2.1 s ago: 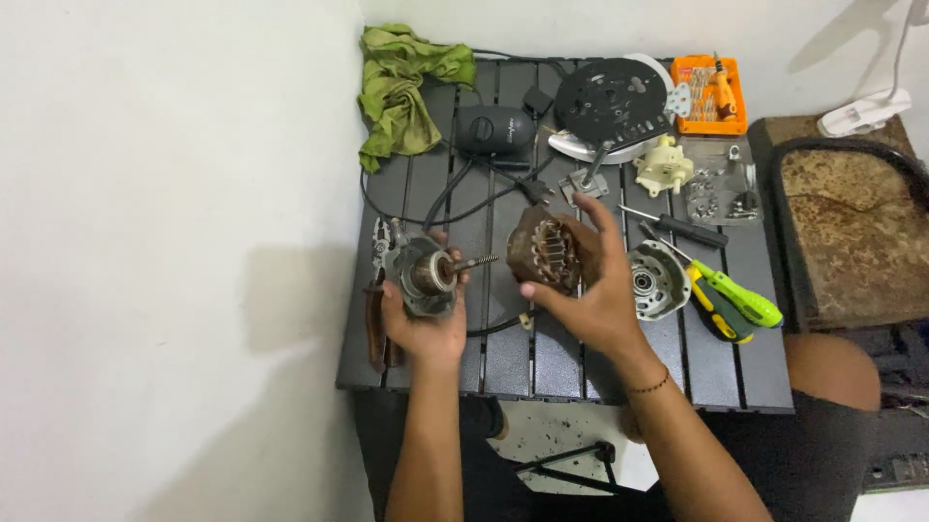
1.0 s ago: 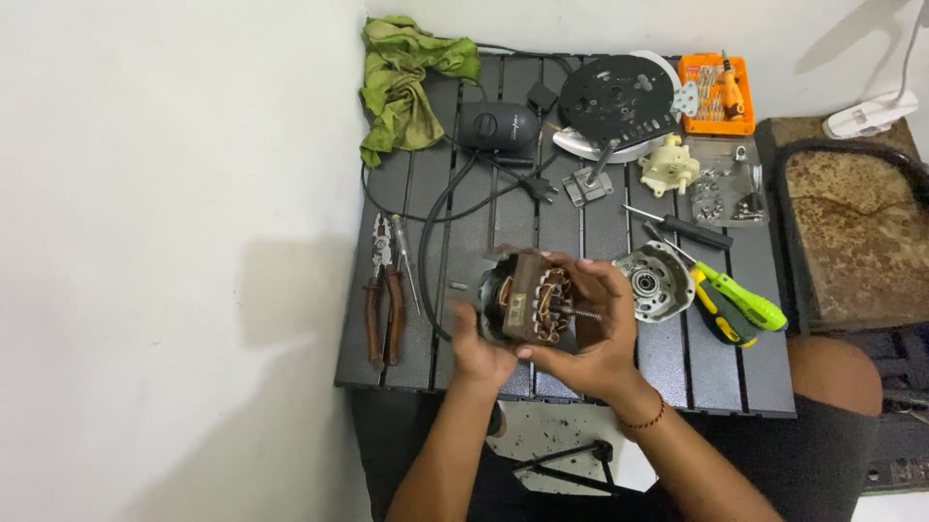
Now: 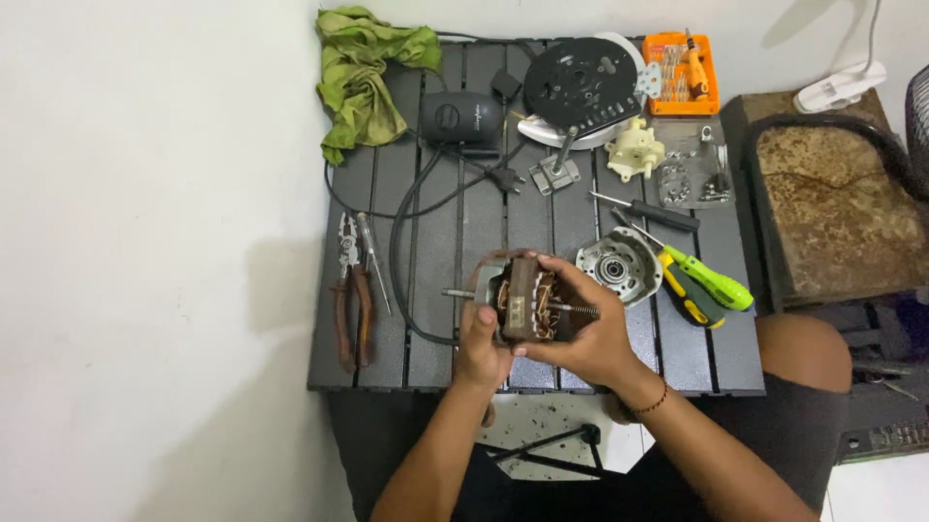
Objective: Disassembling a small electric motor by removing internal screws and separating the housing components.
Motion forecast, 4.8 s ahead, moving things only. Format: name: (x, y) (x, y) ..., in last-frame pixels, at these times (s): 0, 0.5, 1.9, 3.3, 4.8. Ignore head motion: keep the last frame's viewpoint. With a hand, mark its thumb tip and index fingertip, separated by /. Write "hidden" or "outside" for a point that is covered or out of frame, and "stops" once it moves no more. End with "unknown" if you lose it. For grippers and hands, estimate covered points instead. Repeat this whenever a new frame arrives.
grey motor housing with rotor and shaft: (489, 296) (486, 298) (502, 297) (511, 277) (476, 255)
brown stator with copper windings: (528, 300) (526, 304) (538, 309) (509, 287) (473, 262)
left hand: (482, 308)/(506, 250) (478, 310)/(509, 259) (456, 294)/(503, 252) (502, 305)/(498, 255) (463, 280)/(451, 248)
right hand: (512, 354)/(542, 262) (512, 356)/(537, 263) (511, 359)/(565, 282) (552, 280)/(538, 246) (527, 295)/(527, 285)

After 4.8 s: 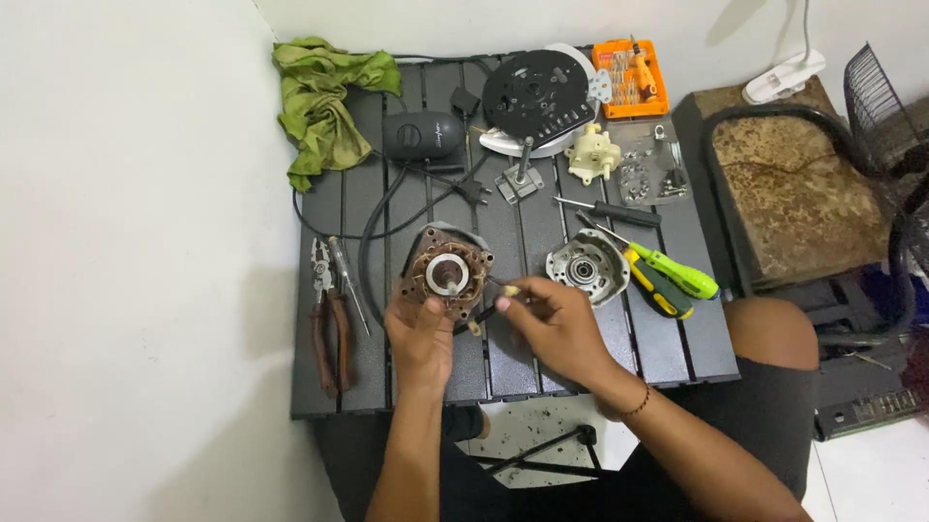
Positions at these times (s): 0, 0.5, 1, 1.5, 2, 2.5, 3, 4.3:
brown stator with copper windings: (446, 276) (446, 282) (445, 278) (439, 270) (431, 269) (457, 272) (464, 269) (465, 268)
silver vented motor end cap: (586, 267) (586, 267) (586, 267) (586, 267) (586, 267) (586, 267) (586, 267) (556, 282)
left hand: (436, 294)/(424, 263) (429, 296)/(427, 268) (423, 288)/(431, 265) (420, 287)/(423, 263) (408, 279)/(422, 254) (447, 283)/(437, 273) (468, 283)/(446, 261) (470, 283)/(449, 263)
right hand: (501, 304)/(500, 293) (530, 270)/(524, 268) (521, 273)/(518, 255) (498, 307)/(492, 297) (476, 315)/(474, 294) (492, 300)/(497, 283) (552, 316)/(611, 244) (552, 287)/(548, 266)

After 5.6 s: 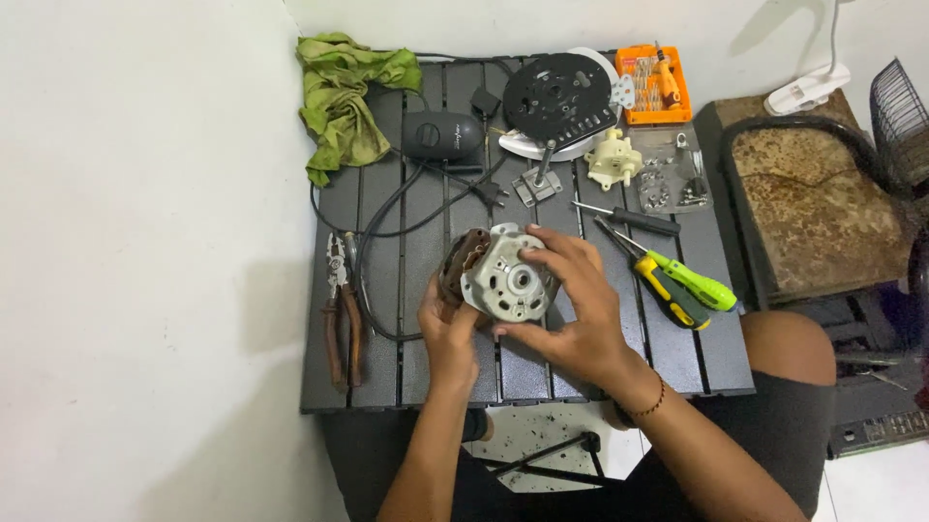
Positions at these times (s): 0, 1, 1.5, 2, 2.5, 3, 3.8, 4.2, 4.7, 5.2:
grey motor housing with rotor and shaft: (457, 268) (463, 274) (461, 280) (476, 277) (502, 270) (504, 267) (506, 263) (501, 272) (491, 267) (489, 264)
brown stator with copper windings: (467, 262) (471, 265) (472, 270) (483, 281) (505, 282) (508, 331) (513, 268) (511, 281) (504, 272) (502, 267)
silver vented motor end cap: (512, 277) (499, 281) (499, 288) (505, 311) (522, 318) (534, 299) (528, 306) (524, 310) (519, 296) (519, 293)
left hand: (489, 289)/(470, 260) (515, 313)/(478, 267) (516, 310)/(487, 272) (514, 337)/(492, 268) (527, 339)/(513, 278) (494, 297)/(525, 288) (531, 324)/(520, 282) (545, 330)/(517, 283) (546, 315)/(507, 274) (540, 304)/(504, 283)
right hand: (491, 326)/(519, 251) (493, 316)/(522, 242) (491, 323)/(520, 250) (549, 369)/(555, 245) (533, 329)/(520, 275) (549, 277)/(534, 293) (542, 297)/(525, 269) (546, 317)/(524, 255) (531, 298)/(525, 252) (553, 278)/(552, 252)

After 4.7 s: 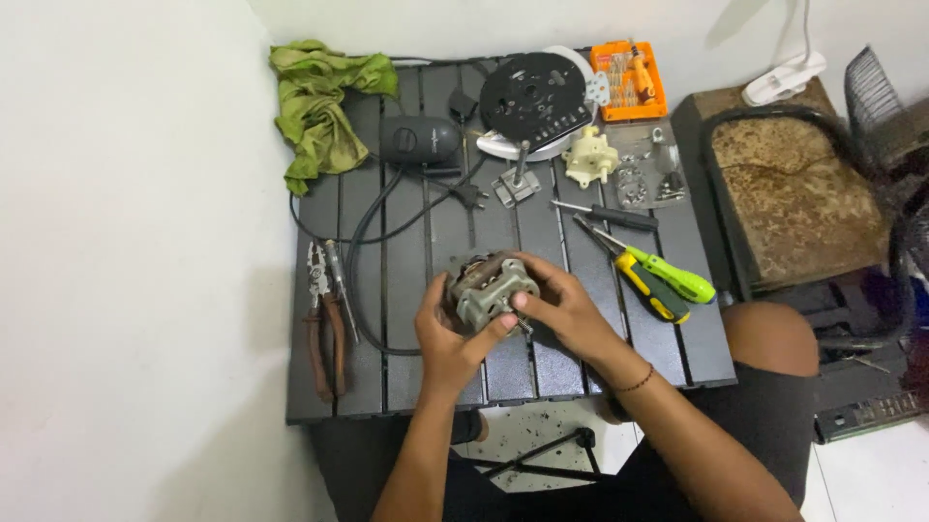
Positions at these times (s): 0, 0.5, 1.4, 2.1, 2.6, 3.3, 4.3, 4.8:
grey motor housing with rotor and shaft: (467, 270) (464, 267) (462, 275) (521, 234) (519, 240) (531, 265) (497, 286) (506, 295)
brown stator with copper windings: (480, 274) (477, 269) (481, 279) (531, 257) (527, 258) (530, 285) (518, 280) (528, 291)
silver vented motor end cap: (495, 297) (493, 294) (505, 287) (535, 279) (536, 275) (530, 306) (538, 274) (549, 287)
left hand: (522, 315)/(482, 276) (516, 305)/(480, 284) (524, 297)/(474, 278) (532, 303)/(521, 244) (554, 291)/(513, 233) (526, 323)/(526, 247) (506, 331)/(488, 254) (507, 344)/(496, 255)
right hand: (509, 299)/(502, 252) (529, 278)/(528, 252) (661, 214)/(665, 197) (689, 198)/(689, 183) (687, 200)/(687, 184) (551, 329)/(536, 245) (562, 316)/(542, 239) (569, 334)/(548, 249)

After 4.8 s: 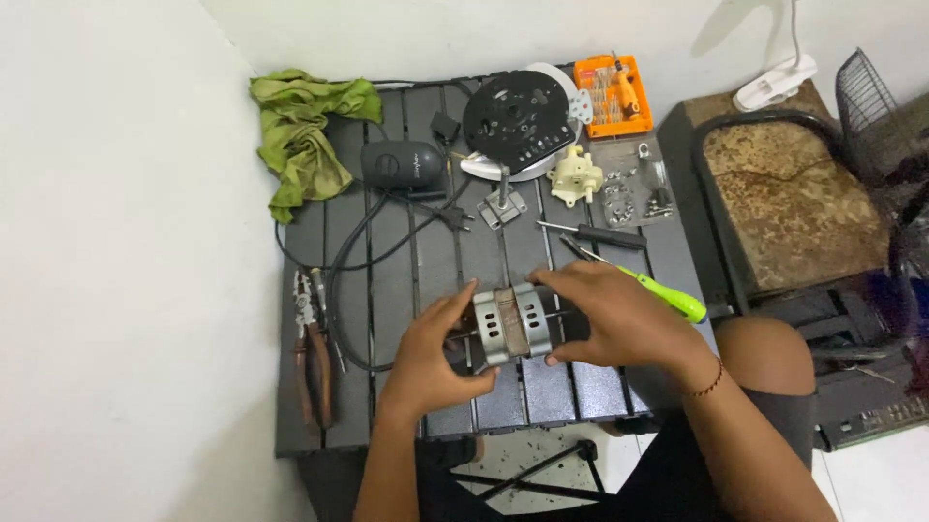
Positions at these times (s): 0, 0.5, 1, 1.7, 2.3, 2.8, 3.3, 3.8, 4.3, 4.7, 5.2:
grey motor housing with rotor and shaft: (489, 326) (500, 325) (482, 324) (477, 324) (475, 326) (473, 326) (468, 329) (468, 326) (467, 323) (449, 316) (449, 316)
brown stator with copper windings: (511, 322) (517, 323) (497, 319) (490, 319) (488, 320) (488, 319) (486, 322) (487, 320) (489, 320) (479, 315) (479, 315)
silver vented motor end cap: (533, 318) (539, 320) (520, 318) (512, 317) (510, 318) (510, 317) (506, 320) (508, 318) (510, 319) (494, 310) (494, 310)
long metal bolt: hidden hidden hidden hidden hidden hidden hidden hidden (652, 211) (564, 281) (497, 329)
left hand: (491, 376)/(477, 286) (568, 355)/(491, 282) (539, 332)/(482, 287) (531, 329)/(473, 280) (530, 330)/(474, 281) (531, 332)/(476, 284) (527, 328)/(464, 281) (529, 330)/(475, 284) (535, 334)/(483, 286) (503, 333)/(466, 296) (498, 335)/(498, 329)
right hand: (554, 364)/(531, 278) (557, 361)/(532, 284) (682, 213)/(666, 208) (665, 207)/(651, 201) (662, 208)/(658, 200) (656, 208)/(655, 199) (649, 216)/(644, 201) (650, 212)/(643, 201) (654, 206)/(652, 199) (576, 287)/(568, 280) (512, 335)/(500, 320)

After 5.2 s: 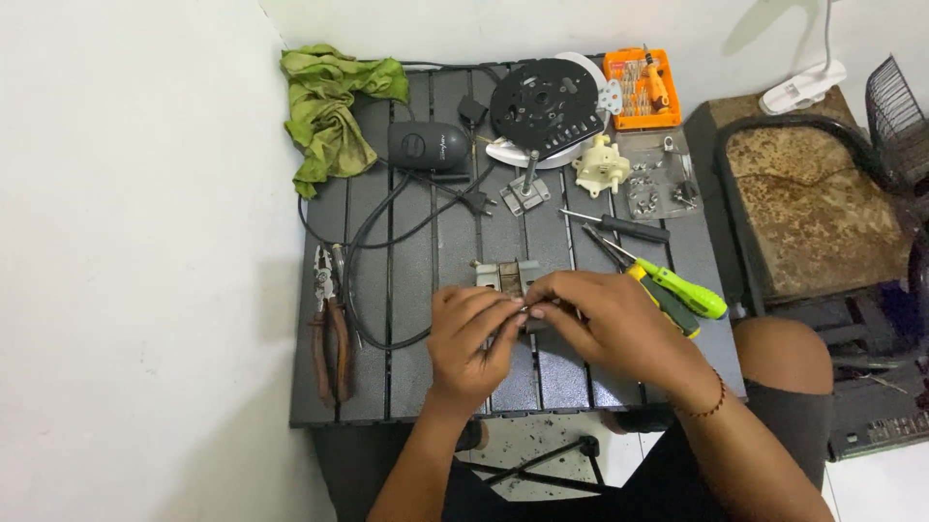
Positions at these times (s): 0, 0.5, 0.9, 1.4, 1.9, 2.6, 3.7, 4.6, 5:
long metal bolt: (523, 306) (521, 306) (519, 308) (519, 306) (514, 304) (514, 306) (514, 310) (518, 319) (572, 257)
left hand: (523, 312)/(524, 306) (514, 311)/(515, 307) (514, 312)/(514, 307) (508, 310)/(509, 305) (504, 309)/(505, 304) (506, 311)/(508, 306) (510, 310)/(512, 307) (514, 320)/(507, 315) (434, 284)/(450, 286)
right hand: (537, 313)/(525, 298) (532, 304)/(517, 302) (532, 311)/(517, 298) (530, 313)/(520, 297) (532, 307)/(521, 311) (530, 309)/(520, 301) (527, 313)/(510, 310) (529, 320)/(508, 311) (573, 273)/(569, 260)

